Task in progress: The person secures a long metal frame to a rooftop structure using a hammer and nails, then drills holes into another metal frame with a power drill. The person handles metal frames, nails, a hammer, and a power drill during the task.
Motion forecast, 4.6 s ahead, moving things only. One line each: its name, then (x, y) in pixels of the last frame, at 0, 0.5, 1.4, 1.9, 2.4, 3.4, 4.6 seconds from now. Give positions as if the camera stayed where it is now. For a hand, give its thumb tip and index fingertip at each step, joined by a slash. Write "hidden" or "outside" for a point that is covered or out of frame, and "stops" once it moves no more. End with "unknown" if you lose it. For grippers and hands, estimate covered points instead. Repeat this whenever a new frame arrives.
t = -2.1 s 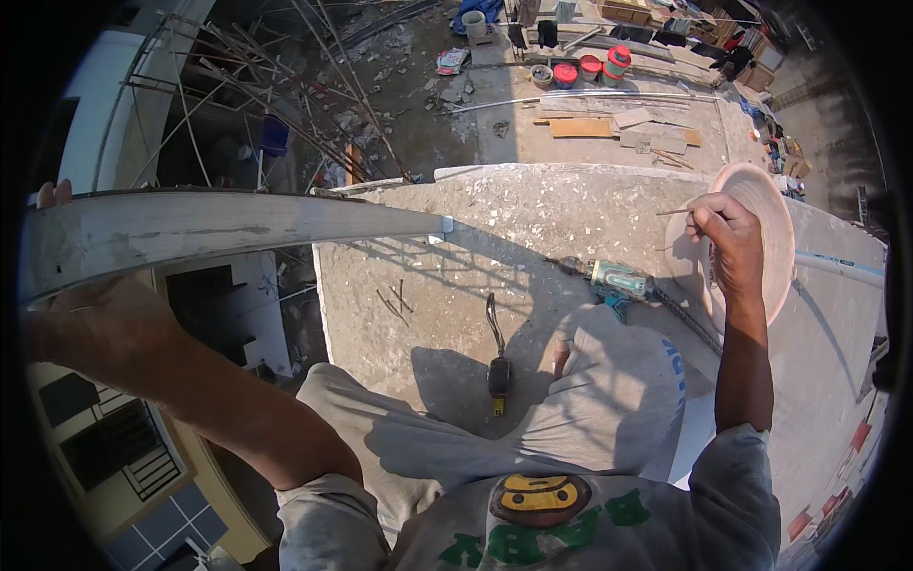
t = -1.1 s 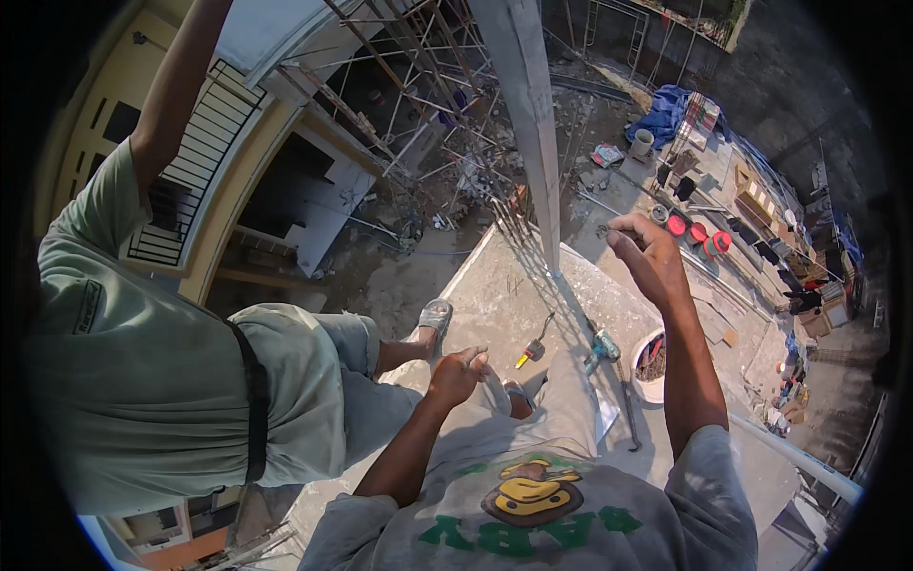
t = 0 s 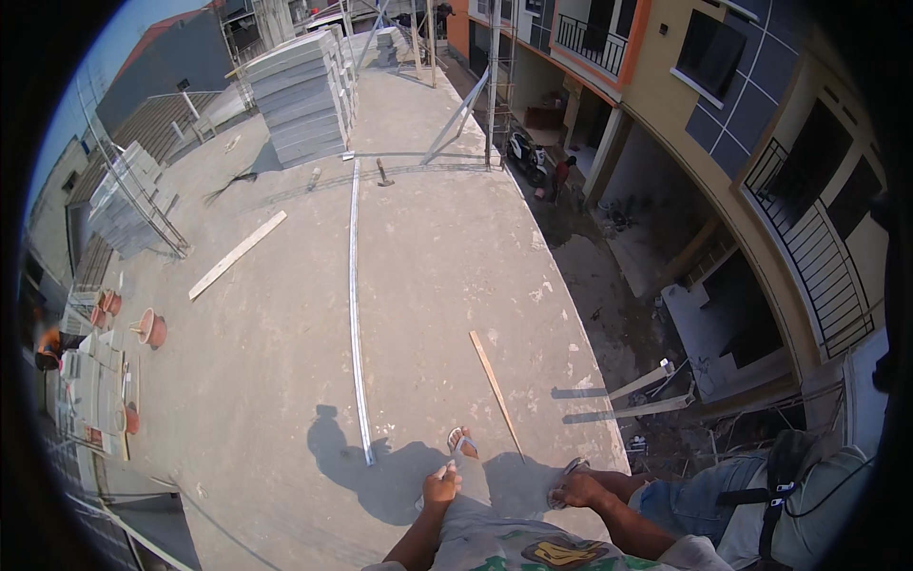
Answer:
claw hammer with wooden handle: (382, 173) (382, 173) (382, 173) (383, 174) (409, 138) (311, 243) (367, 451)
metal nail: (448, 467) (326, 302) hidden hidden hidden (435, 131) (535, 467)
left hand: (452, 469)/(452, 466) (328, 300)/(334, 305) (293, 168)/(292, 180) (349, 191)/(355, 190) (329, 166)/(328, 169) (435, 135)/(431, 137) (529, 468)/(531, 468)
right hand: (552, 497)/(558, 490) (535, 361)/(547, 368) (394, 173)/(397, 174) (386, 187)/(385, 188) (410, 149)/(414, 153) (304, 239)/(303, 244) (364, 447)/(362, 441)

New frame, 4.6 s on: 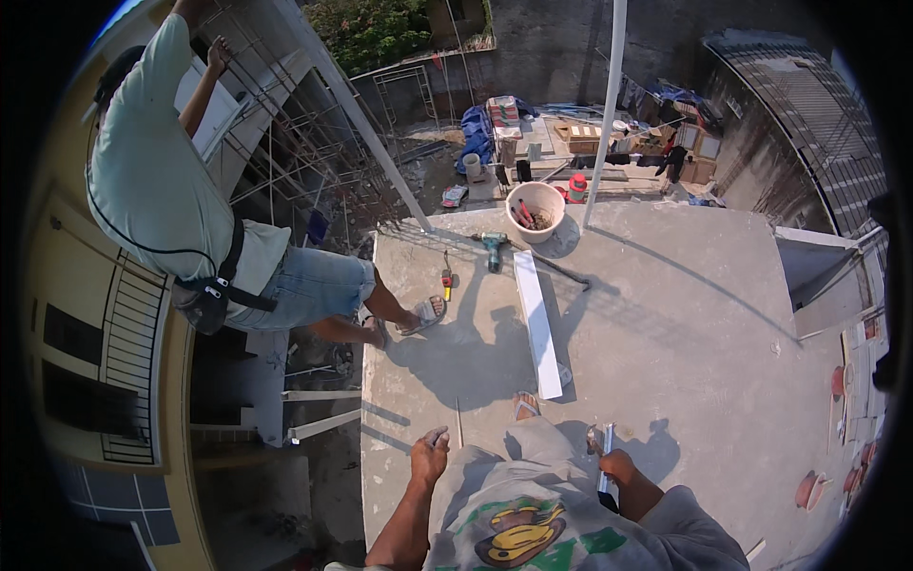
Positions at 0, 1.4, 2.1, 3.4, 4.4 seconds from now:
claw hammer with wooden handle: (601, 460) (467, 251) (473, 266) (462, 253) (462, 253)
metal nail: (439, 433) (406, 260) (431, 244) (444, 239) (435, 233)
left hand: (445, 436)/(444, 430) (412, 258)/(410, 259) (433, 241)/(433, 242) (443, 243)/(444, 241) (437, 237)/(442, 235)
right hand: (603, 464)/(603, 469) (466, 259)/(473, 259) (468, 272)/(472, 274) (445, 236)/(448, 235) (434, 228)/(436, 228)

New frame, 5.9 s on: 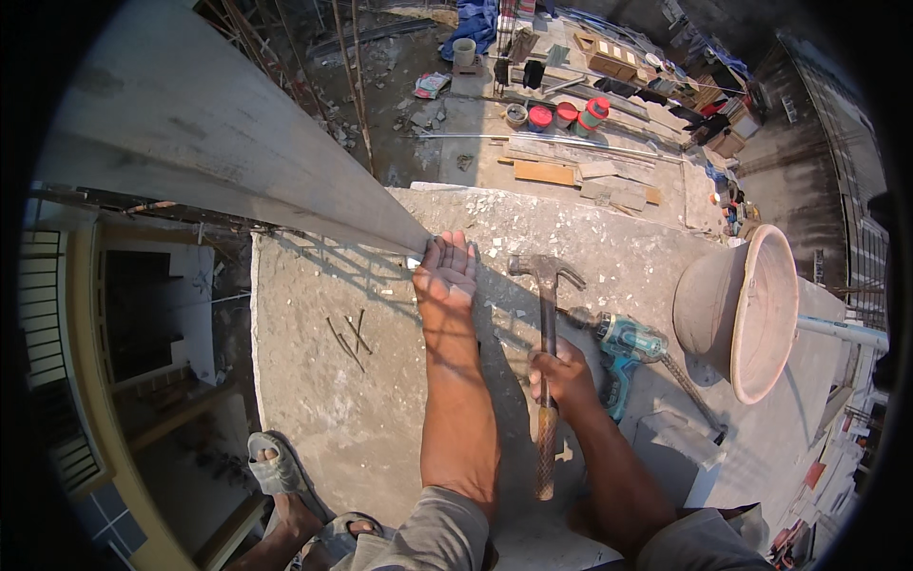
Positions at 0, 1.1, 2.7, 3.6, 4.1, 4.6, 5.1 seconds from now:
claw hammer with wooden handle: (548, 357) (510, 309) (487, 320) (538, 283) (553, 289) (519, 306) (570, 308)
left hand: (428, 237)/(437, 234) (426, 240)/(437, 238) (415, 267)/(412, 258) (426, 262)/(405, 250) (425, 259)/(404, 251) (422, 262)/(405, 249) (414, 260)/(406, 245)
right hand: (529, 357)/(534, 351) (504, 318)/(505, 335) (481, 320)/(489, 345) (516, 320)/(502, 328) (511, 318)/(508, 324) (507, 321)/(505, 325) (535, 336)/(519, 325)

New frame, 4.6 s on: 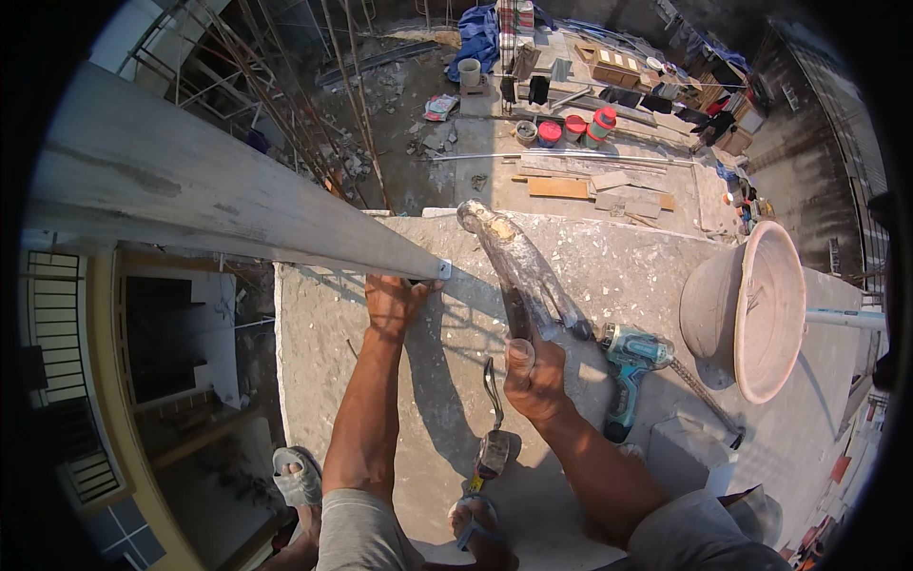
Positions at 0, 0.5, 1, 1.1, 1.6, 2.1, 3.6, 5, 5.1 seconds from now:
claw hammer with wooden handle: (521, 321) (566, 321) (573, 300) (492, 324) (487, 328) (565, 327) (502, 327) (518, 328) (532, 318)
right hand: (509, 336)/(510, 340) (532, 348)/(521, 338) (528, 336)/(529, 339) (496, 332)/(509, 336) (483, 326)/(498, 331) (551, 375)/(523, 367) (501, 346)/(509, 359) (511, 342)/(519, 352) (532, 349)/(527, 359)

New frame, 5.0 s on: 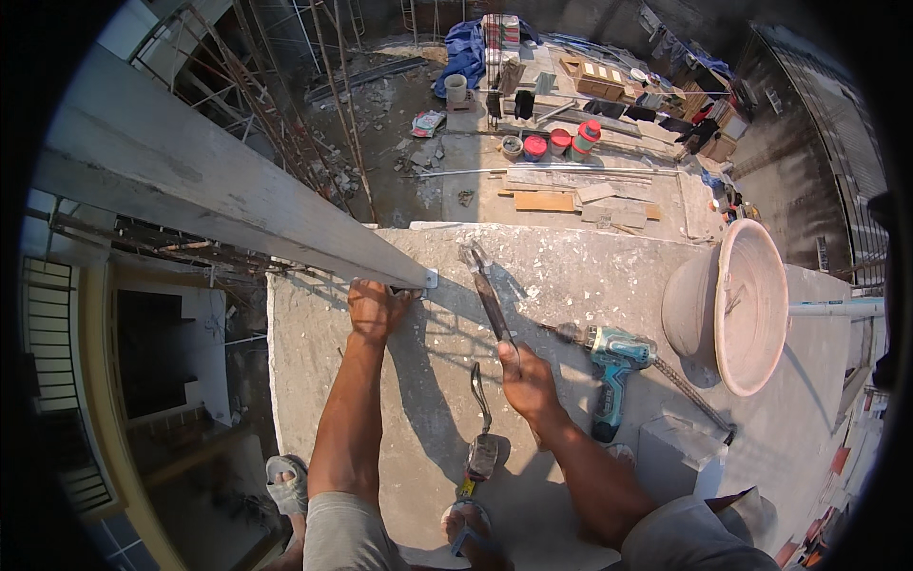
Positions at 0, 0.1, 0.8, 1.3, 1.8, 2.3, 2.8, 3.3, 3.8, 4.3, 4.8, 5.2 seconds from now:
claw hammer with wooden handle: (502, 333) (515, 321) (518, 365) (531, 372) (531, 372) (531, 372) (531, 372) (531, 372) (531, 372) (531, 372) (537, 366) (526, 364)
metal nail: hidden hidden hidden hidden hidden hidden hidden (773, 309) (477, 392) (376, 349) (387, 283) (396, 286)
left hand: (406, 292)/(395, 277) (408, 294)/(395, 279) (412, 292)/(397, 284) (319, 334)/(305, 319) (384, 381)/(372, 358) (506, 390)/(490, 364) (504, 387)/(489, 357) (508, 374)/(495, 342) (478, 397)/(472, 377) (404, 343)/(400, 340) (400, 279)/(400, 277) (404, 281)/(403, 275)
right hand: (496, 346)/(505, 357) (515, 350)/(512, 362) (512, 372)/(514, 386) (748, 322)/(746, 316) (750, 311)/(747, 307) (696, 290)/(692, 285) (697, 289)/(694, 287) (756, 313)/(754, 310) (496, 388)/(495, 371) (483, 348)/(502, 334) (532, 363)/(535, 354) (520, 379)/(530, 370)

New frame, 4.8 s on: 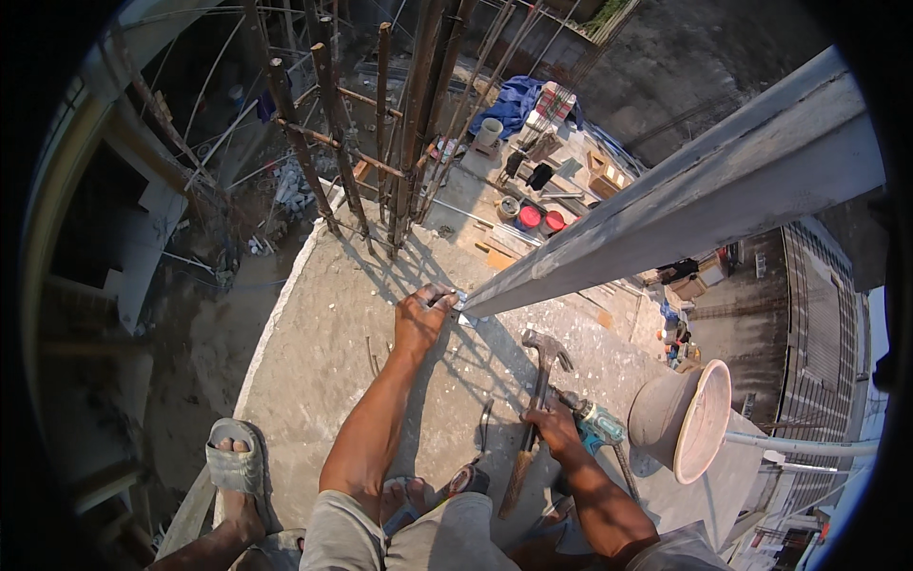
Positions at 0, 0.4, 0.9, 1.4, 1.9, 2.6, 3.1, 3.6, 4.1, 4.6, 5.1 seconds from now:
claw hammer with wooden handle: (534, 418) (542, 414) (496, 404) (488, 382) (485, 380) (498, 372) (504, 371) (494, 366) (490, 364) (490, 365) (482, 360)
left hand: (454, 299)/(449, 296) (453, 302)/(451, 295) (454, 305)/(449, 294) (452, 309)/(447, 298) (453, 312)/(446, 297) (455, 305)/(447, 297) (440, 310)/(433, 295) (407, 334)/(403, 323) (398, 336)/(394, 326) stops
right hand: (530, 414)/(529, 408) (530, 424)/(539, 420) (500, 443)/(501, 436) (490, 401)/(491, 409) (486, 392)/(486, 408) (493, 398)/(490, 410) (512, 393)/(515, 410) (502, 385)/(504, 394) (494, 379)/(502, 392) (496, 375)/(506, 385) (486, 373)/(500, 383)

